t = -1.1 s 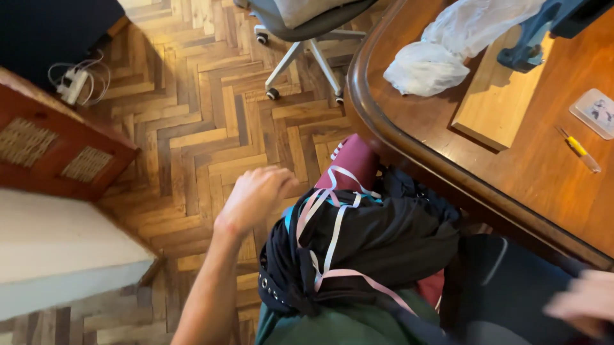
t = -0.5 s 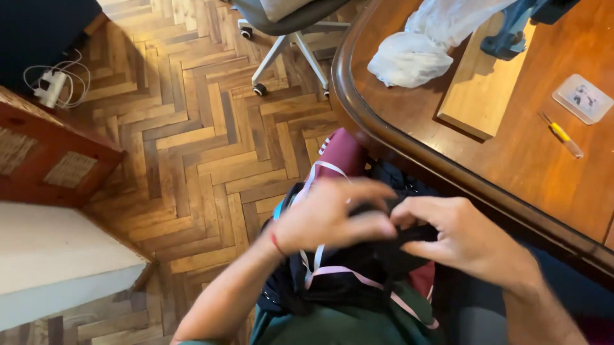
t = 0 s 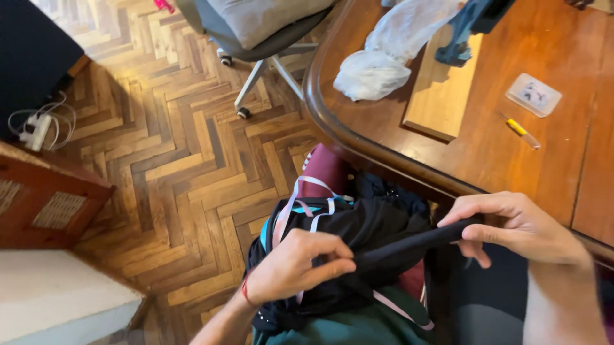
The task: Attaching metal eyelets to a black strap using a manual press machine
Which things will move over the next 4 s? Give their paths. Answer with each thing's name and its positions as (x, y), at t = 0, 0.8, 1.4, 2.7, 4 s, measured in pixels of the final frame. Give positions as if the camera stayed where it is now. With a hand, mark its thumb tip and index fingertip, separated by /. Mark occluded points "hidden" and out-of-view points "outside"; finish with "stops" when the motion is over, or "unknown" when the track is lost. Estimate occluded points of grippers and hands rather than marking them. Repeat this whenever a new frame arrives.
black fabric strap: (408, 247) (439, 221) (417, 235) (415, 246) (397, 227)
left hand: (354, 266)/(348, 266) (429, 225)/(427, 215) (407, 237)/(402, 227) (415, 247)/(418, 233) (399, 216)/(397, 218)
right hand: (467, 237)/(446, 231) (431, 233)/(475, 172) (424, 232)/(437, 238) (402, 242)/(419, 239) (383, 239)/(395, 241)

